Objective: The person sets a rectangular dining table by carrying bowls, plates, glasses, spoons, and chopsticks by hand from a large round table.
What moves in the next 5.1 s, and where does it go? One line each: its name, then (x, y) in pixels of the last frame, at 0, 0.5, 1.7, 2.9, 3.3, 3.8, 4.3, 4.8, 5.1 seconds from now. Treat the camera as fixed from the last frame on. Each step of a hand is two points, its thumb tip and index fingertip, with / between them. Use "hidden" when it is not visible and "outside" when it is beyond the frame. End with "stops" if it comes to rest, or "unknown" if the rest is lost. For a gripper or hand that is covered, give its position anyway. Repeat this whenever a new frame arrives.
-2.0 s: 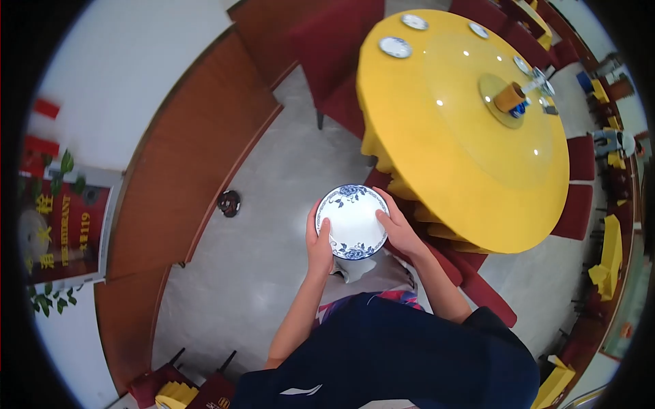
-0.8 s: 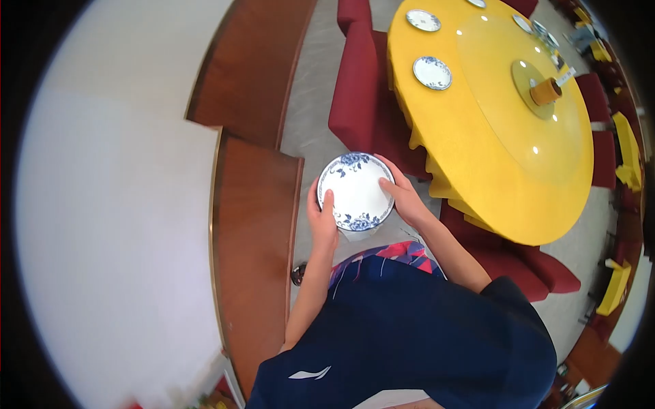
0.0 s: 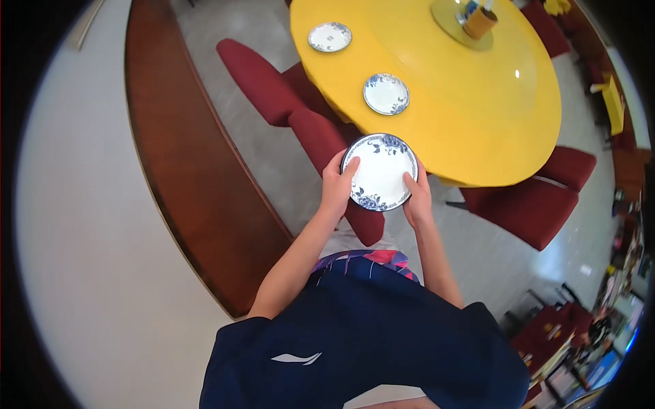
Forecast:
stack of blue-and-white floral plates: (380, 172) (382, 179) (416, 134) (341, 57) (345, 58) (342, 58) (344, 63) (291, 24) outside
left hand: (358, 159)/(355, 150) (366, 159)/(368, 149) (400, 111)/(397, 104) (321, 37)/(322, 35) (328, 38)/(329, 38) (326, 41)/(328, 39) (329, 47)/(330, 45) (282, 8)/(286, 10) outside
right hand: (405, 174)/(409, 154) (406, 189)/(415, 175) (437, 145)/(447, 141) (367, 61)/(378, 60) (370, 62)/(381, 64) (368, 64)/(378, 64) (368, 65)/(378, 67) (308, 27)/(317, 32) outside

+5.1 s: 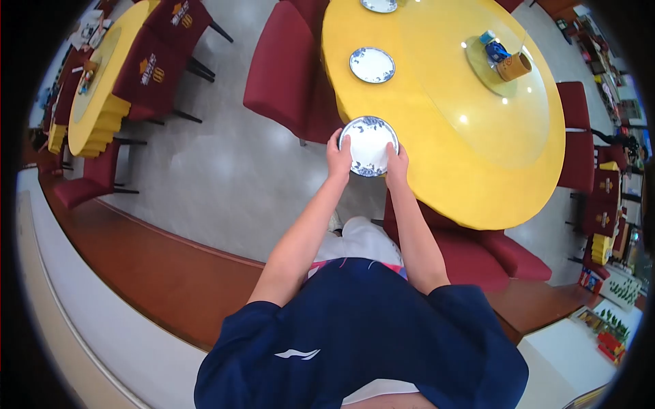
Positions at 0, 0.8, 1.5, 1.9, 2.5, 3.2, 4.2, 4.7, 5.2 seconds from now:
stack of blue-and-white floral plates: (368, 146) (370, 80) (369, 69) (367, 71) (367, 72) (375, 82) (367, 74) (369, 28) (376, 9)
left hand: (348, 137)/(343, 132) (361, 64)/(360, 60) (362, 53)/(362, 50) (361, 53)/(362, 50) (354, 59)/(355, 55) (281, 20)/(290, 23) (361, 62)/(354, 65) (361, 19)/(355, 23) (367, 3)/(362, 5)
right hand: (390, 143)/(391, 140) (388, 88)/(391, 87) (385, 78)/(388, 83) (382, 81)/(385, 85) (382, 82)/(385, 88) (385, 85)/(388, 91) (381, 79)/(382, 87) (385, 31)/(388, 39) (389, 11)/(393, 18)

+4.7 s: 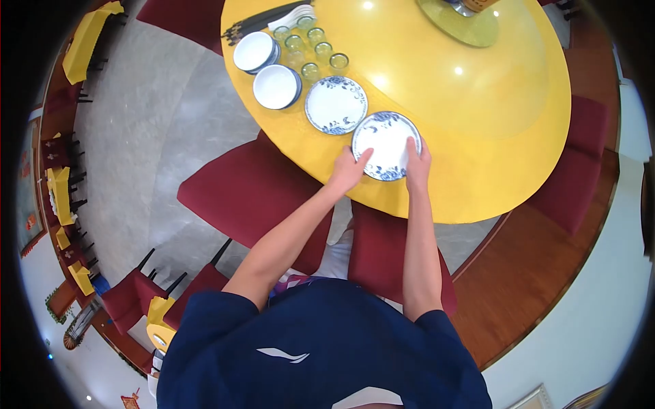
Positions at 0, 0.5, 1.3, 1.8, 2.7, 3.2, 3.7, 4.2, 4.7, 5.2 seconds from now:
stack of blue-and-white floral plates: (387, 146) (347, 116) (347, 116) (344, 114) stops
left hand: (369, 151)/(355, 150) (330, 123)/(317, 122) (331, 119)/(315, 111) (324, 128)/(303, 115) (319, 135)/(302, 116) (323, 137)/(306, 120) (310, 126)/(309, 119) (316, 122)/(307, 118) (321, 115)/(306, 113) (317, 108)/(313, 97)
right hand: (411, 138)/(412, 133) (368, 105)/(371, 101) (372, 107)/(374, 105) (370, 110)/(373, 109) (372, 113)/(375, 110) (371, 110)/(374, 106) (368, 110)/(372, 106) (367, 112)/(372, 105) (365, 112)/(369, 105) (366, 112)/(376, 102)

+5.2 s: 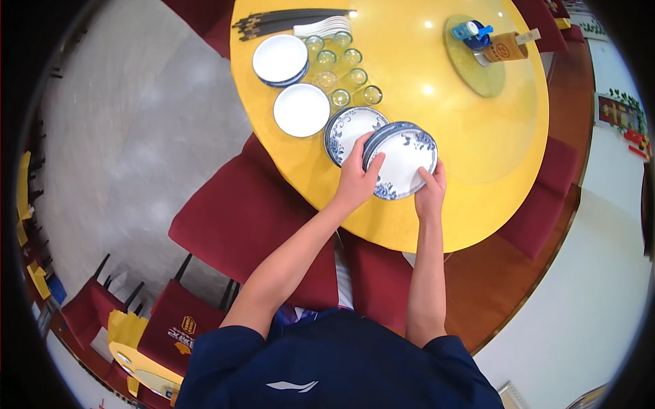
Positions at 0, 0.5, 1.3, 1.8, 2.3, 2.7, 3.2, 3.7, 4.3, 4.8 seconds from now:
stack of blue-and-white floral plates: (401, 162) (397, 160) (305, 261) (150, 313) (76, 221) (43, 164) hidden hidden hidden hidden
left hand: (382, 155)/(373, 136) (379, 154)/(372, 135) (282, 250)/(277, 226) (153, 300)/(148, 284) (84, 220)/(84, 207) (49, 168)/(52, 159) unknown
right hand: (423, 166)/(430, 153) (416, 153)/(413, 144) (328, 238)/(323, 219) (158, 289)/(149, 275) unknown

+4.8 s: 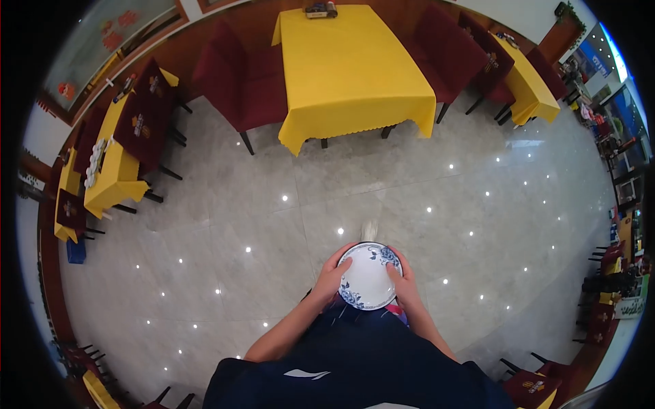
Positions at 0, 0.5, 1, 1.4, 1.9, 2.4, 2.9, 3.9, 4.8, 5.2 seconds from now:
stack of blue-and-white floral plates: (368, 276) (399, 119) (374, 82) (366, 67) (353, 39) (351, 34) (351, 31) (351, 31) (351, 31) hidden
left hand: (351, 258)/(355, 244) (383, 118)/(380, 109) (364, 82)/(363, 78) (357, 68)/(357, 66) (345, 40)/(341, 37) (344, 35)/(341, 32) (337, 32)/(334, 33) (343, 73)/(340, 64) (375, 128)/(372, 124) (434, 200)/(425, 194)
right hand: (388, 265)/(387, 249) (410, 118)/(406, 112) (386, 83)/(385, 82) (376, 67)/(377, 68) (359, 38)/(360, 37) (358, 34)/(360, 33) (363, 33)/(367, 34) (398, 116)/(399, 115) (332, 289)/(329, 286) (385, 312)/(382, 307)

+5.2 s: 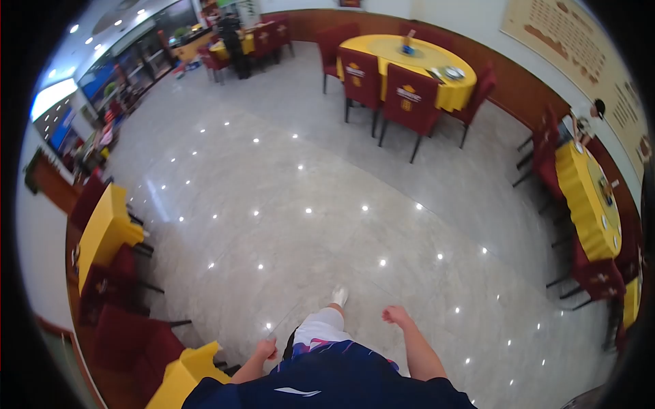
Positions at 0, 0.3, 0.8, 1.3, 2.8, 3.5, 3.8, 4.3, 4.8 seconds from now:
stack of blue-and-white bowls: hidden hidden (461, 74) (461, 74) (461, 74) (460, 74) (460, 76) (463, 71) (471, 54)
left hand: (274, 338)/(275, 349) (288, 292)/(286, 299) (422, 166)/(416, 170) (427, 158)/(423, 162) (453, 100)/(453, 103) (451, 94)/(453, 96) (447, 90)/(448, 92) (455, 65)/(454, 66) (474, 55)/(466, 58)
right hand: (386, 309)/(383, 313) (395, 267)/(397, 275) (456, 299)/(456, 304) (494, 200)/(498, 206) (489, 102)/(489, 105) (462, 77)/(462, 81) (461, 78)/(461, 81) (465, 74)/(463, 76) (471, 61)/(469, 62)

